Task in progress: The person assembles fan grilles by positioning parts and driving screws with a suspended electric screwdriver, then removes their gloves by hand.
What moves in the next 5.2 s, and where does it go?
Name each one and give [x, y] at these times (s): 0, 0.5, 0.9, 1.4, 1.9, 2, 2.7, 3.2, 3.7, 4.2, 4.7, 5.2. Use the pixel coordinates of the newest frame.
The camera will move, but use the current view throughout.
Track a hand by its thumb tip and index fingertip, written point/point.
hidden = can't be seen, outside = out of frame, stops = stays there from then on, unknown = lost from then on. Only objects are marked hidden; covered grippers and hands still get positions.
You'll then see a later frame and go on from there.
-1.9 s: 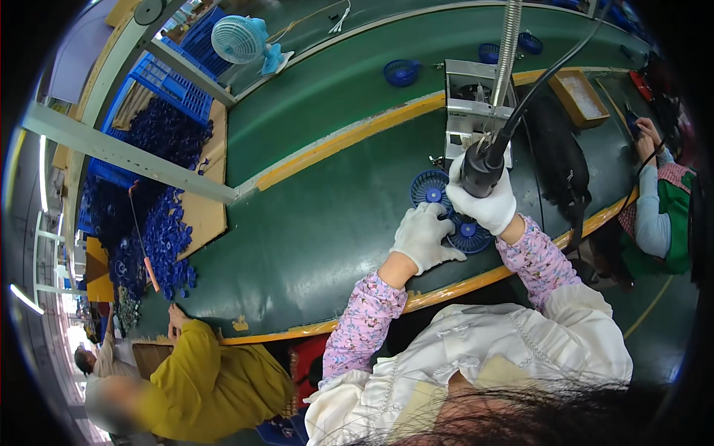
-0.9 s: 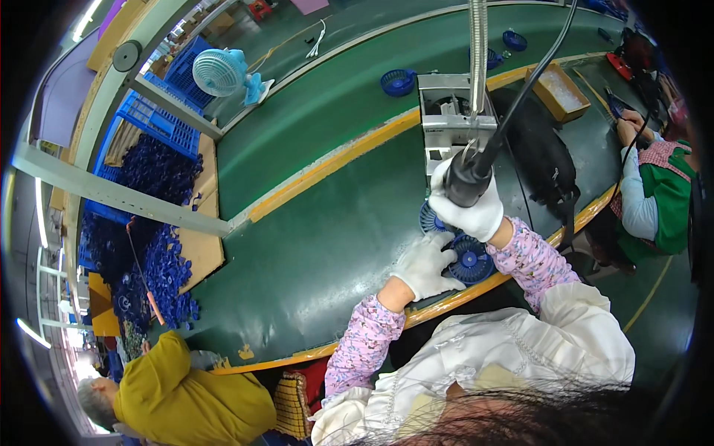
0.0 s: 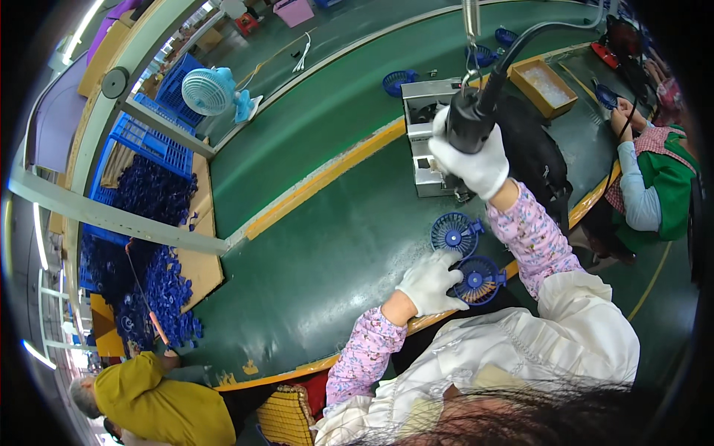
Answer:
black electric screwdriver: [467, 126] [443, 178] [491, 148] [404, 172] [393, 162] [399, 163] [451, 137] stops
blue round fan grille: [454, 234] [450, 233] [421, 220] [296, 160] stops
blue round fan grille: [475, 280] [472, 277] [450, 258] [330, 129] stops
white work glove: [476, 165] [462, 211] [478, 194] [419, 227] [401, 224] [405, 224] [414, 222] [392, 236] [340, 251] [369, 234] [360, 243] [360, 248]
left hand: [460, 306]/[457, 279] [459, 306]/[456, 279] [418, 287]/[408, 263] [365, 210]/[352, 193] [366, 213]/[355, 196] [367, 212]/[356, 195] [371, 222]/[372, 209] [350, 215]/[360, 217] [314, 226]/[323, 229] [320, 219]/[329, 222] [312, 228]/[323, 230] [313, 221]/[327, 225]
right hand: [431, 146]/[436, 135] [421, 213]/[422, 197] [432, 197]/[422, 168] [383, 231]/[388, 229] [370, 225]/[374, 226] [370, 225]/[374, 225] [393, 197]/[385, 207] [375, 216]/[352, 218] [476, 285]/[403, 268] [570, 358]/[615, 336] [577, 308]/[552, 311] [472, 338]/[461, 315]

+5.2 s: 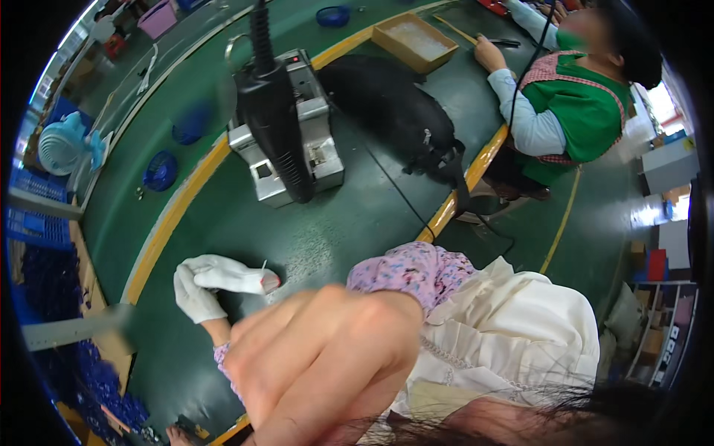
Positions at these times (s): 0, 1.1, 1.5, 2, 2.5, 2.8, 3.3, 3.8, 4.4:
right hand: outside outside [383, 443]/outside [450, 438]/outside [470, 427]/outside [517, 406]/outside [506, 398]/outside [492, 402]/outside [478, 411]/outside

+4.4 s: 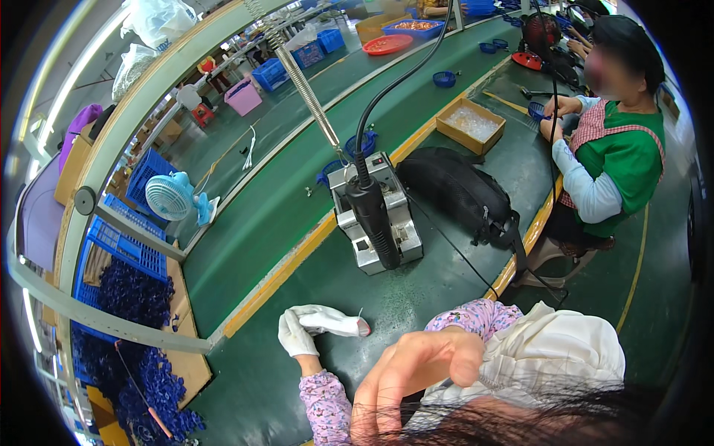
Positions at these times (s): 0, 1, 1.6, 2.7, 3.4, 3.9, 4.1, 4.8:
white work glove: [330, 321] [329, 321] [330, 321] [330, 320] [329, 322] [331, 323] [342, 312] [348, 308]
left hand: [285, 311]/[303, 313] [287, 311]/[304, 312] [287, 311]/[302, 312] [285, 311]/[301, 312] [285, 311]/[301, 312] [287, 313]/[301, 313] [294, 306]/[298, 303] [304, 300]/[312, 303]
right hand: [477, 369]/[382, 432] [464, 366]/[351, 422] [449, 370]/[357, 433] [457, 361]/[357, 424] [497, 370]/[355, 433] [495, 370]/[347, 438] [449, 391]/outside unknown

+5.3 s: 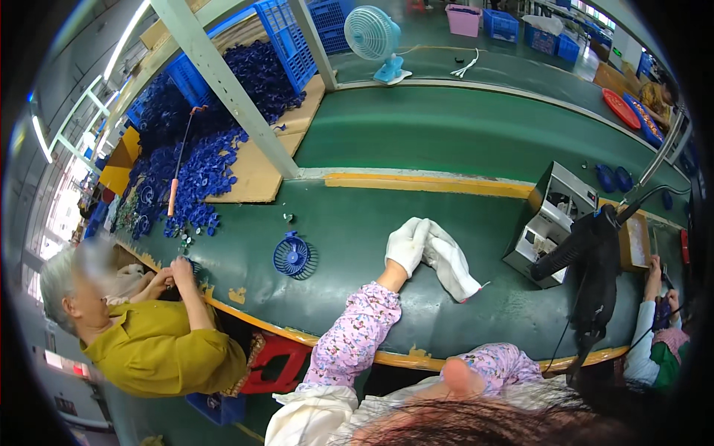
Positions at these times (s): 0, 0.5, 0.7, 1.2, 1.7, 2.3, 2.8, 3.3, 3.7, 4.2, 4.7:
white work glove: [450, 263] [444, 264] [450, 264] [448, 264] [448, 263] [446, 263] [447, 264] [446, 265] [446, 265] [437, 263] [429, 261]
left hand: [425, 223]/[425, 230] [422, 223]/[423, 229] [426, 223]/[427, 229] [423, 223]/[424, 228] [424, 222]/[424, 227] [424, 223]/[424, 228] [422, 222]/[424, 230] [422, 222]/[424, 230] [421, 223]/[424, 230] [415, 221]/[417, 226] [408, 219]/[414, 231]

